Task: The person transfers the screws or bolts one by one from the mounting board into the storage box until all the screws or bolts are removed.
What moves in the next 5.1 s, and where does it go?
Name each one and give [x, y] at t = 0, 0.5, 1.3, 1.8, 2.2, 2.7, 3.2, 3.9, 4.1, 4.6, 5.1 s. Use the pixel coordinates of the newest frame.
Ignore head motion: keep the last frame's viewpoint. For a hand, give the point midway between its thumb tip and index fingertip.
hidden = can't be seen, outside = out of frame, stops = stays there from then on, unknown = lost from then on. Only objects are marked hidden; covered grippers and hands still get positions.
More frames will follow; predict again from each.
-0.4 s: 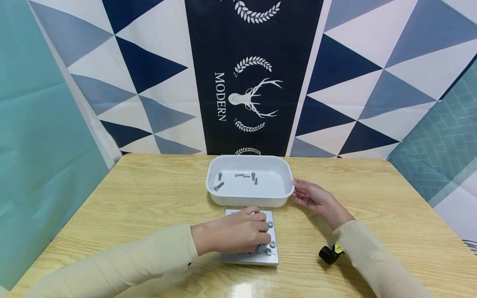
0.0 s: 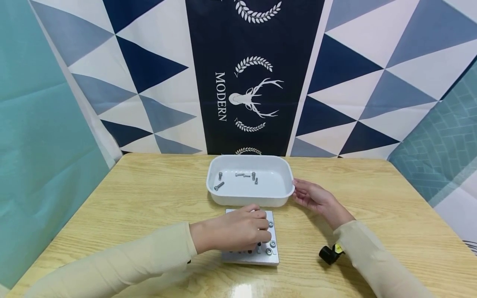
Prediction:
black bolt: [259, 243] [257, 237] [245, 204] [241, 187] [244, 173] [245, 165] [248, 155] [245, 166] [243, 170] [241, 178] [241, 178]
left hand: [269, 241] [268, 235] [254, 205] [251, 187] [255, 177] [258, 168] [259, 158] [262, 178] [263, 193] [273, 233] [275, 253]

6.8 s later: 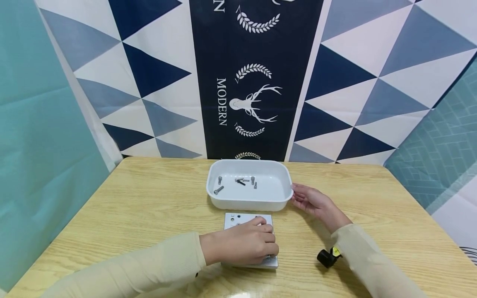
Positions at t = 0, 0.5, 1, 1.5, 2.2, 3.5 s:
silver socket-head bolt: [268, 257] [269, 255] [269, 253] [269, 250] [259, 231] [240, 177]
left hand: [277, 254] [278, 252] [277, 249] [278, 247] [268, 227] [249, 178]

